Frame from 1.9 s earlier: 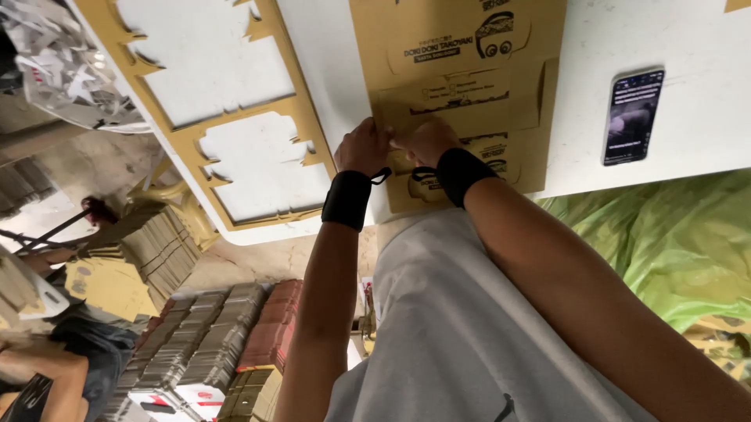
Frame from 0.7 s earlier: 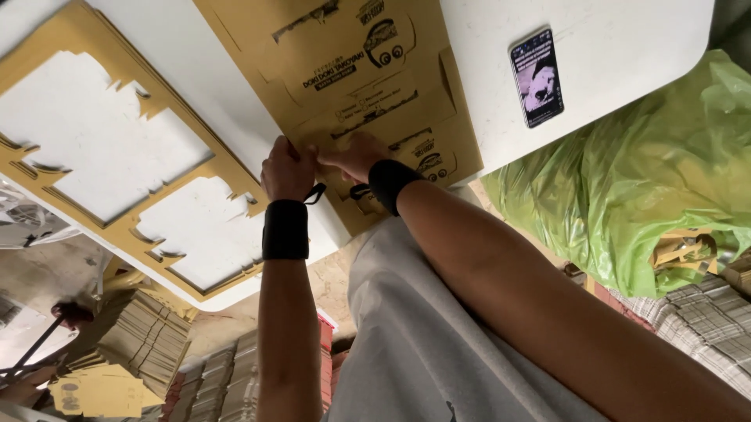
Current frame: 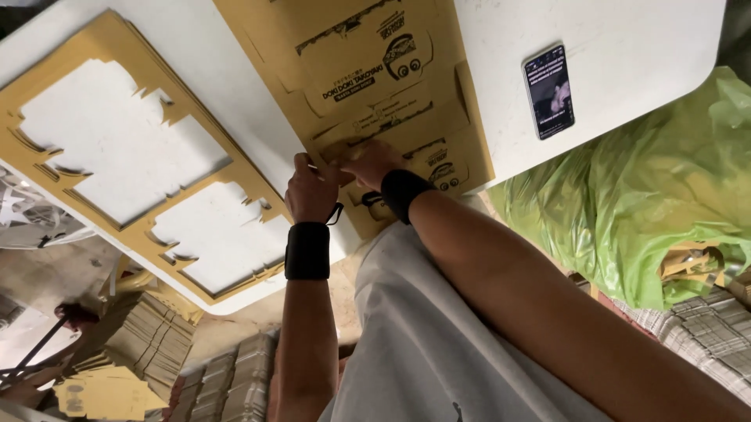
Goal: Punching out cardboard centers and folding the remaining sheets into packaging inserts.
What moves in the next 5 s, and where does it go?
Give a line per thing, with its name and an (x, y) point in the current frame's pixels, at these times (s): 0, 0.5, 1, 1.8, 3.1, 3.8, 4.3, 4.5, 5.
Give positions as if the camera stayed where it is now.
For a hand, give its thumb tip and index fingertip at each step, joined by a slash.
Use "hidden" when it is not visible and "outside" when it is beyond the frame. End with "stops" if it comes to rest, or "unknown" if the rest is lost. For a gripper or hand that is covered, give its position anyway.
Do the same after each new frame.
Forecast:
printed brown die-cut cardboard sheet: (364, 89) (365, 91) (369, 92) (361, 85) (362, 82) (370, 88) (382, 94) (382, 92) (378, 90)
left hand: (337, 165)/(317, 168) (355, 185)/(342, 188) (352, 184)/(338, 191) (350, 190)/(338, 199) (360, 201)/(342, 201) (383, 220)/(350, 214) (386, 222)/(357, 211) (375, 229)/(337, 214) (479, 125)/(409, 89)
right hand: (326, 161)/(358, 179) (354, 180)/(371, 183) (353, 205)/(388, 216) (366, 198)/(379, 210) (361, 202)/(381, 206) (408, 194)/(411, 190) (500, 153)/(487, 159) (478, 161)/(474, 167) (463, 158)/(469, 165)

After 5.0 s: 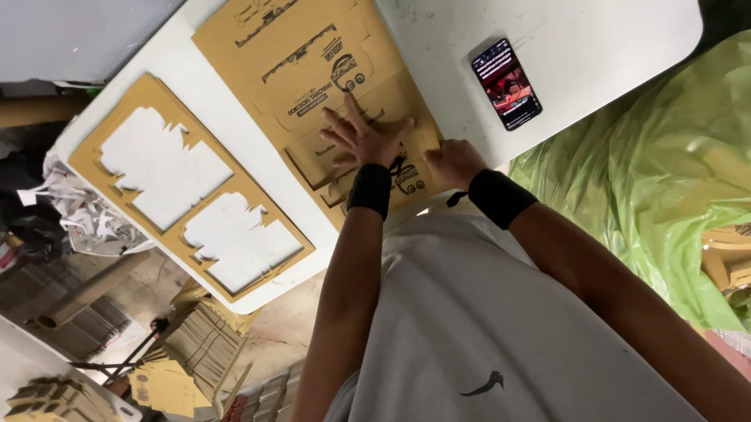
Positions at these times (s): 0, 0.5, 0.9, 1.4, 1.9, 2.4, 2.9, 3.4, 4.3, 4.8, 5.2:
left hand: (414, 117)/(344, 94) (405, 119)/(342, 91) (424, 141)/(359, 107) (424, 137)/(356, 108) (427, 165)/(376, 114) (387, 169)/(381, 114) (382, 173)/(382, 112) (389, 173)/(382, 103) (420, 167)/(382, 113) (415, 171)/(383, 109) (425, 167)/(385, 110)
right hand: (427, 155)/(440, 163) (427, 178)/(432, 172) (441, 138)/(443, 137) (436, 142)/(440, 145) (439, 150)/(447, 163) (445, 152)/(460, 157) (452, 149)/(444, 163) (446, 150)/(443, 167) (434, 183)/(437, 154) (402, 147)/(417, 157) (432, 142)/(422, 159)

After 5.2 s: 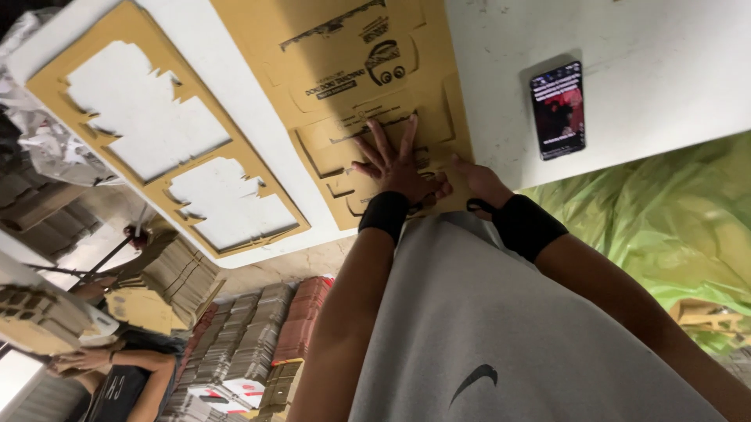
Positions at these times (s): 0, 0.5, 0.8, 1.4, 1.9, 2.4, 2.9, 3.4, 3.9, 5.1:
left hand: (439, 186)/(412, 116) (438, 161)/(396, 116) (439, 162)/(397, 117) (439, 163)/(397, 116) (444, 168)/(397, 115) (449, 163)/(400, 102) (426, 158)/(398, 101) (438, 155)/(398, 100) (437, 155)/(400, 97) (426, 119)/(366, 61)
right hand: (453, 154)/(436, 164) (461, 158)/(438, 159) (468, 148)/(454, 151) (463, 145)/(440, 164) (438, 143)/(457, 166) (439, 149)/(456, 165) (422, 157)/(447, 168) (445, 137)/(439, 155) (452, 124)/(455, 128) (443, 80)/(453, 95)

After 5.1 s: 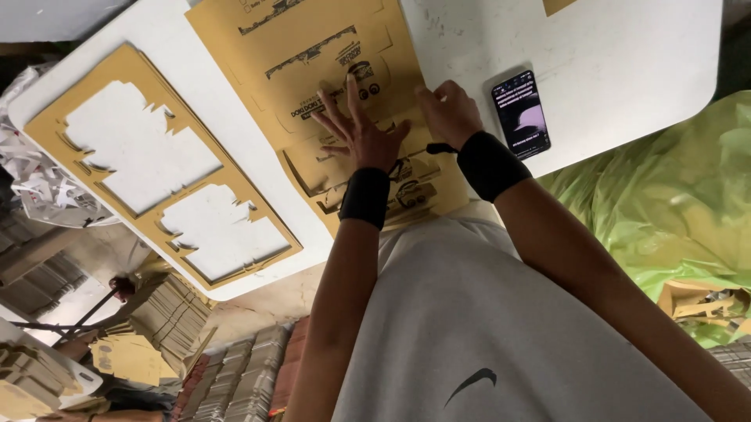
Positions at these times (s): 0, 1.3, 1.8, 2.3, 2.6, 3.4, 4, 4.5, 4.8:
printed brown die-cut cardboard sheet: (331, 101) (324, 98) (333, 103) (337, 103) (330, 101) (318, 116) (342, 111) (337, 110) (337, 107)
left hand: (408, 128)/(350, 78) (400, 111)/(340, 69) (381, 119)/(297, 135) (383, 126)/(294, 129) (371, 133)/(299, 131) (346, 137)/(304, 136) (364, 137)/(300, 138) (394, 238)/(388, 216) (391, 231)/(386, 215)
right hand: (419, 89)/(430, 104) (394, 79)/(420, 105) (395, 82)/(400, 96) (406, 88)/(412, 93) (403, 97)/(411, 87) (358, 160)/(364, 147) (412, 97)/(428, 82) (440, 202)/(453, 189) (446, 193)/(459, 182)

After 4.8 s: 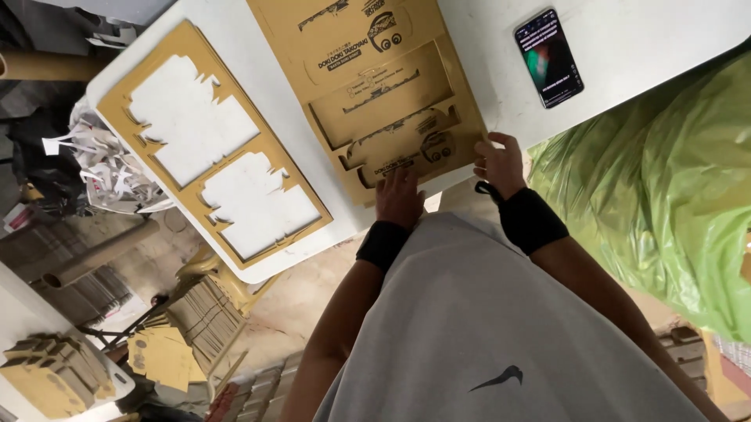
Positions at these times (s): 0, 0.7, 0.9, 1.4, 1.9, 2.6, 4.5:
printed brown die-cut cardboard sheet: (364, 66) (365, 71) (363, 70) (367, 69) (372, 67) (379, 62) (391, 40)
printed cardboard box blank: hidden hidden hidden (399, 123) (404, 125) (448, 146) outside
left hand: (420, 196)/(415, 178) (415, 186)/(415, 177) (420, 186)/(415, 178) (423, 180)/(414, 178) (430, 182)/(421, 176) (390, 121)/(380, 120) outside
right hand: (476, 144)/(489, 138) (472, 149)/(480, 146) (471, 144)/(476, 142) (434, 171)/(442, 159) (431, 152)/(439, 154) (468, 148)/(475, 145) outside

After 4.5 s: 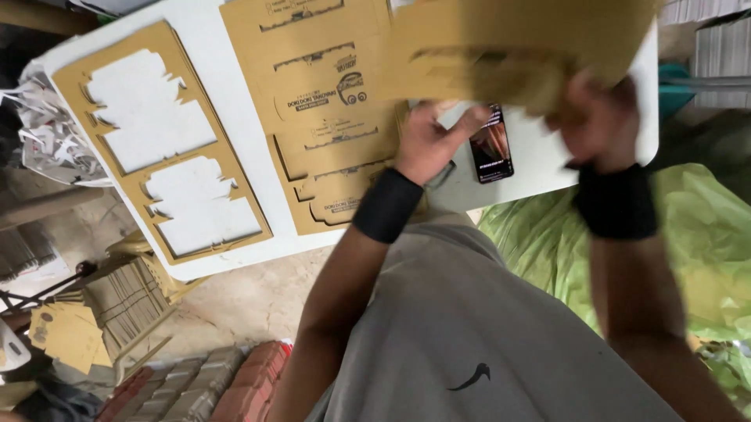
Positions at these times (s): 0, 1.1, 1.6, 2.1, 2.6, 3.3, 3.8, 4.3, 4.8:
printed brown die-cut cardboard sheet: (323, 111) (334, 118) (332, 126) (278, 168) (341, 230) (291, 319) (285, 213) (329, 135) (331, 136)
left hand: (476, 115)/(476, 95) (355, 228)/(354, 221) (331, 215)/(334, 217) (37, 118)/(101, 99) outside outside outside (264, 53)/(273, 52) (292, 196)/(284, 187)

